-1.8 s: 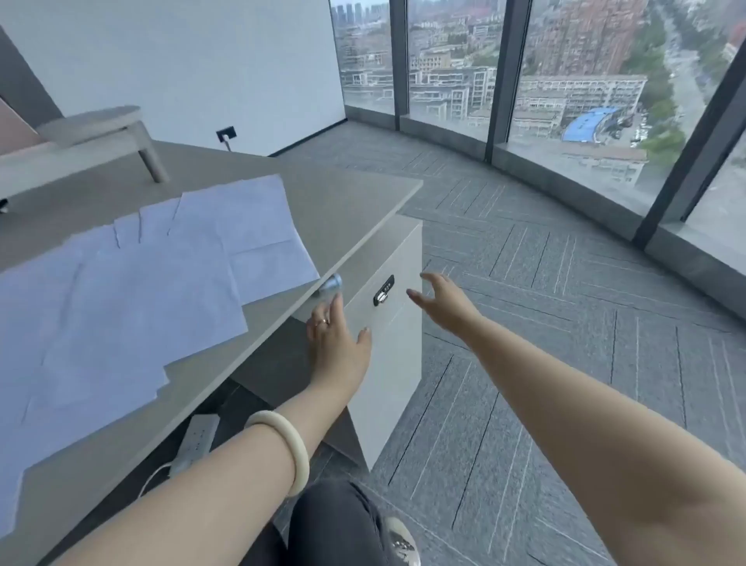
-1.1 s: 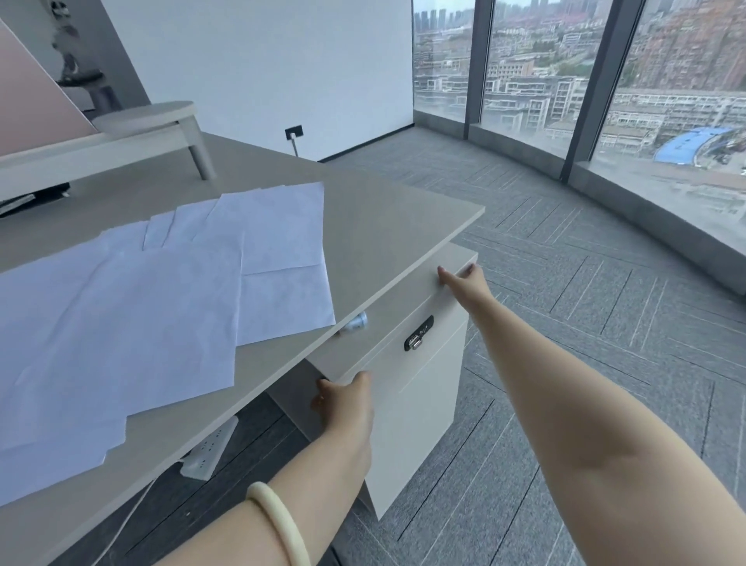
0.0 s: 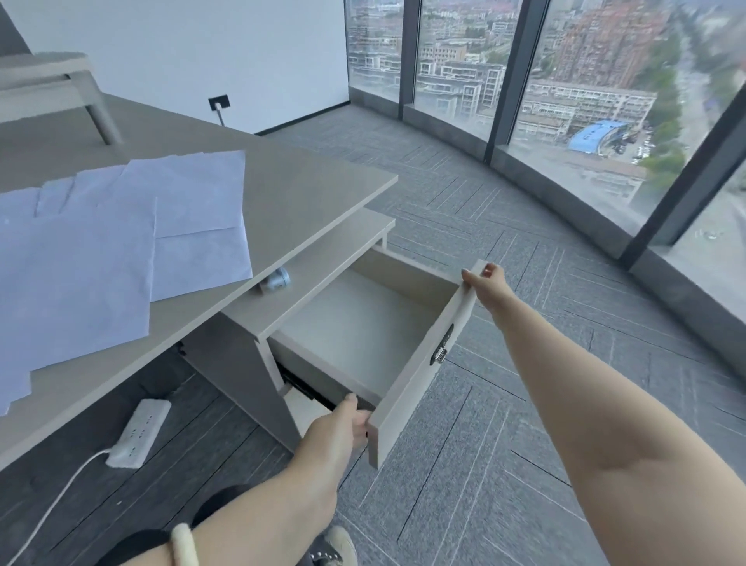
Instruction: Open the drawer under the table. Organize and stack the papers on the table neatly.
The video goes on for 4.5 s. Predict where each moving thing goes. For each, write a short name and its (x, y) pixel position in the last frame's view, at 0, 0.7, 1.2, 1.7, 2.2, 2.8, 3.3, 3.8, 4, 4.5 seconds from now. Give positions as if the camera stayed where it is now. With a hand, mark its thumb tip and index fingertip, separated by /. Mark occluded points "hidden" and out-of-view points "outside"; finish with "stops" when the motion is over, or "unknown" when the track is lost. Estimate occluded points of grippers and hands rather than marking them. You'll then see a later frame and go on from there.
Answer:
grey desk drawer: (373, 338) (439, 379) (249, 340) stops
stack of white paper: (76, 280) (76, 280) (76, 280) (76, 280) (76, 280) outside outside outside outside outside
white paper sheet: hidden hidden hidden hidden (137, 192) (137, 192) (125, 208) outside outside hidden
left hand: (352, 396)/(380, 416) (471, 440)/(501, 503) (407, 389)/(433, 414) outside/(1, 243) outside outside outside outside outside outside
right hand: (462, 268)/(485, 266) (559, 310)/(574, 302) (544, 308)/(541, 278) (171, 258)/(192, 204) (54, 262)/(106, 201) (25, 288)/(59, 230) (21, 260)/(72, 224) outside outside outside

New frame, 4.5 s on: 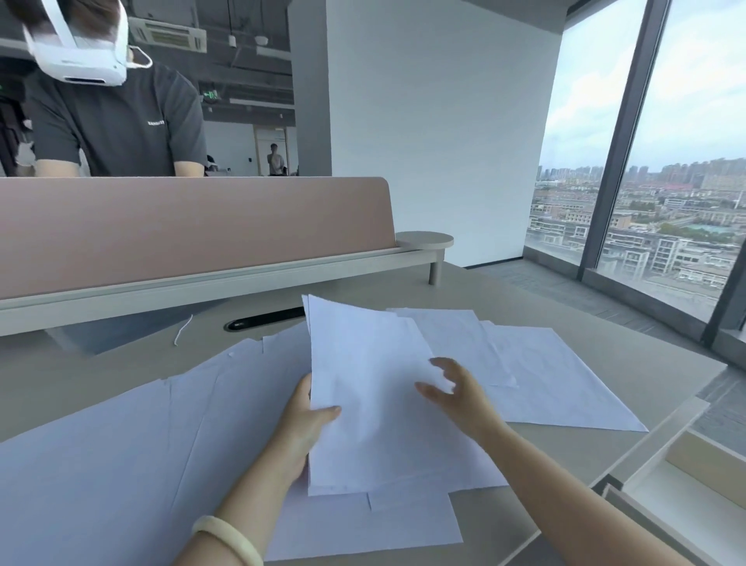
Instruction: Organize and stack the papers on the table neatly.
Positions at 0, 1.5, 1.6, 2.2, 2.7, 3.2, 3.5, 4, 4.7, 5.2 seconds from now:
stack of white paper: (379, 403) (320, 333) (321, 347) (321, 425) (322, 430) (320, 410) (325, 410) (330, 410) (295, 343) (276, 407)
white paper sheet: hidden hidden hidden (419, 391) (439, 390) (410, 303) (433, 294) (332, 407) hidden hidden
left hand: (339, 410)/(335, 375) (293, 366)/(294, 361) (283, 370)/(282, 363) (293, 433)/(284, 416) (279, 434)/(280, 418) (282, 417)/(278, 396) (280, 416)/(282, 397) (282, 396)/(280, 383) (251, 390)/(252, 370) (231, 427)/(235, 419)
right hand: (414, 386)/(425, 361) (393, 371)/(391, 374) (415, 365)/(413, 362) (449, 404)/(480, 366) (469, 371)/(472, 372) (466, 303)/(464, 310) (482, 280)/(486, 291) (391, 383)/(391, 387) (353, 374)/(351, 362) (420, 381)/(431, 373)

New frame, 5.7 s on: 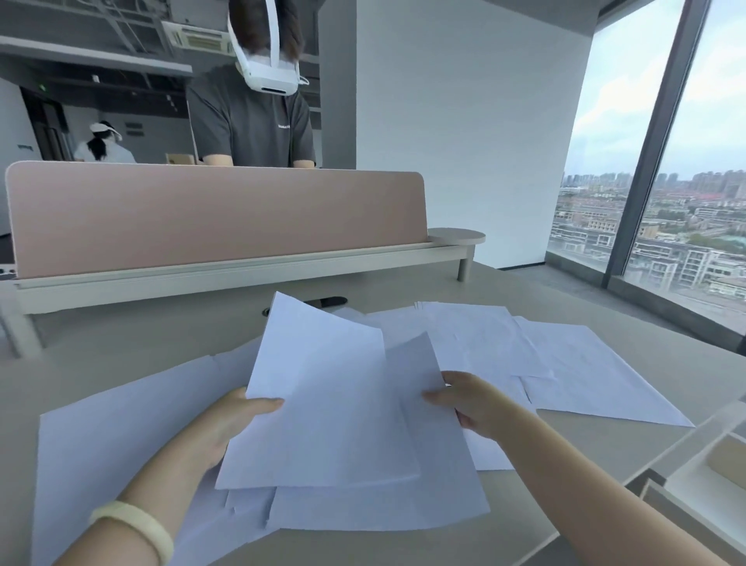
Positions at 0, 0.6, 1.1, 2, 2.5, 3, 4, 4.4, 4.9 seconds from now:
stack of white paper: (324, 403) (327, 410) (360, 384) (341, 336) (319, 396) (322, 398) (328, 398) (325, 400) (324, 418)
white paper sheet: (431, 455) (416, 249) (361, 368) hidden hidden hidden hidden hidden hidden
white paper sheet: hidden hidden hidden hidden (404, 353) (404, 353) (401, 355) (387, 328) (323, 309)
left hand: (291, 405)/(291, 394) (301, 398)/(302, 375) (296, 356)/(301, 355) (300, 356)/(303, 346) (282, 405)/(284, 391) (286, 406)/(290, 393) (290, 407)/(294, 393) (287, 407)/(289, 393) (287, 390)/(284, 376)
right hand: (418, 400)/(414, 394) (468, 220)/(461, 208) (427, 353)/(424, 351) (403, 345)/(404, 343) (437, 345)/(468, 333) (429, 364)/(461, 332) (423, 365)/(440, 327) (408, 343)/(407, 338) (371, 370)/(348, 374)

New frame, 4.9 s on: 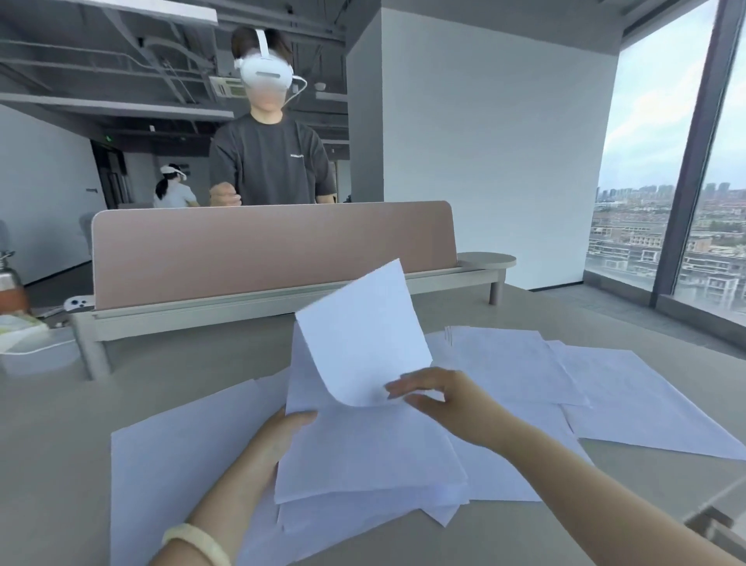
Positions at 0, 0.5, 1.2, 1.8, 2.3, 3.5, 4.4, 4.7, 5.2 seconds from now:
stack of white paper: (361, 443) (358, 420) (367, 340) (397, 378) (395, 404) (393, 429) (385, 322) (392, 337) (370, 372)
white paper sheet: (364, 338) (365, 420) hidden hidden hidden hidden hidden hidden hidden
white paper sheet: hidden hidden hidden (317, 466) (328, 443) (380, 294) hidden hidden hidden
left hand: (327, 415)/(323, 401) (330, 410)/(332, 393) (337, 384)/(333, 375) (267, 416)/(272, 397) (305, 413)/(287, 399) (316, 280)/(298, 307) (333, 337)/(332, 321) (350, 354)/(339, 345) (313, 376)/(321, 368)
right hand: (408, 396)/(386, 401) (459, 463)/(429, 483) (418, 372)/(419, 360) (454, 395)/(449, 402) (453, 413)/(442, 410) (452, 412)/(444, 410) (441, 358)/(438, 344) (441, 356)/(446, 337) (459, 363)/(459, 359)

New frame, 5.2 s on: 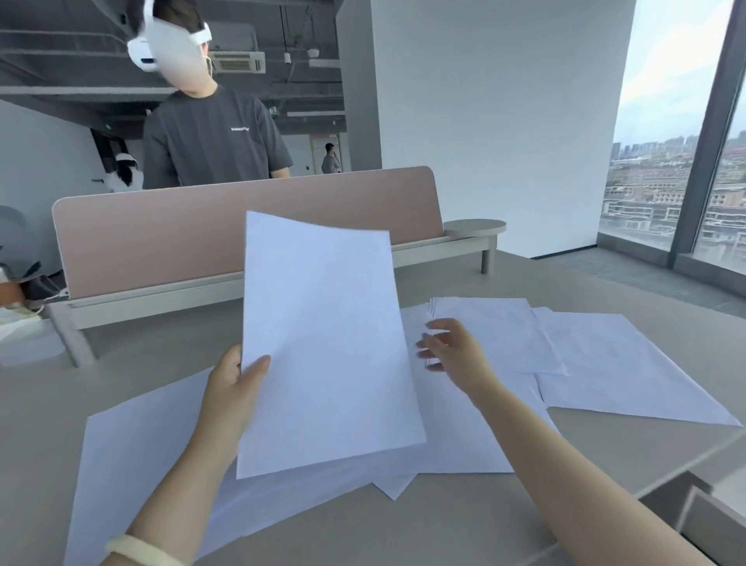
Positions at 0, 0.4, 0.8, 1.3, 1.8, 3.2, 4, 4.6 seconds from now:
stack of white paper: (326, 348) (323, 409) (324, 408) (321, 411) (316, 435) (337, 339) (343, 367) (346, 370)
white paper sheet: hidden (405, 352) (404, 353) (383, 276) (326, 393) hidden hidden hidden
white paper sheet: (495, 333) (495, 333) (495, 333) (495, 333) (495, 333) (495, 333) (550, 351) (466, 303)
left hand: (265, 355)/(272, 346) (273, 414)/(272, 408) (264, 415)/(273, 409) (270, 405)/(273, 405) (284, 393)/(281, 392) (295, 373)/(298, 358) (305, 391)/(308, 379) (305, 386)/(307, 372)
right hand: (426, 335)/(427, 331) (423, 345)/(458, 333) (430, 353)/(448, 331) (421, 275)/(418, 272) (392, 419)/(381, 426) (440, 351)/(436, 342) (545, 388)/(535, 381) (458, 343)/(475, 356)

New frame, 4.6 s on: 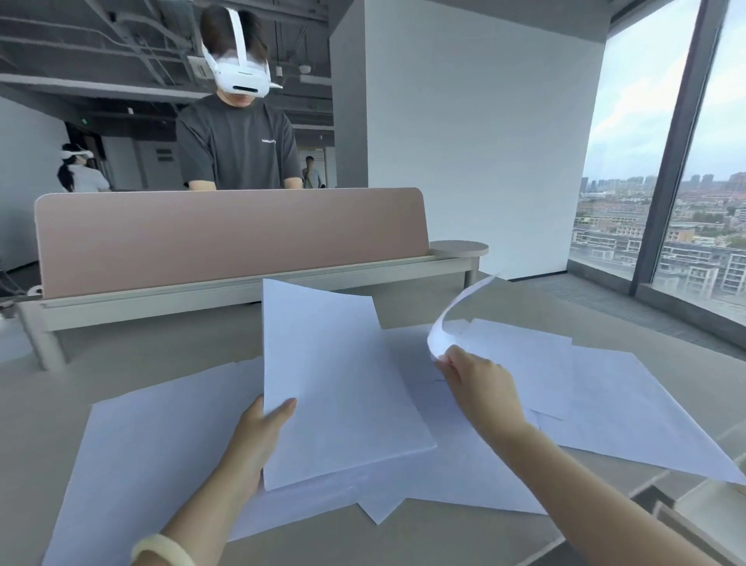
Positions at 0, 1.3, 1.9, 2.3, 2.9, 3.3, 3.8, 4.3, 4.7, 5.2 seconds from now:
stack of white paper: (336, 383) (333, 344) (322, 328) (317, 327) (332, 382) (329, 401) (327, 396) (326, 401) (328, 397) (340, 431)
white paper sheet: hidden (139, 467) (139, 467) (139, 467) (139, 467) (139, 467) (164, 457) (149, 446) (135, 416) (282, 339)
left hand: (295, 398)/(296, 384) (282, 385)/(278, 359) (283, 364)/(270, 343) (278, 369)/(271, 350) (241, 411)/(223, 391) (186, 466)/(119, 435) (166, 473)/(129, 416) (137, 425)/(92, 395) (146, 354)/(154, 297) (230, 352)/(217, 334)
right hand: (446, 360)/(462, 373) (420, 331)/(394, 341) (377, 351)/(388, 331) (375, 362)/(385, 344) (384, 395)/(381, 394) (382, 405)/(376, 401) (382, 408)/(375, 406) (384, 408)/(377, 409) (384, 408)/(377, 408) (391, 398)/(382, 391)

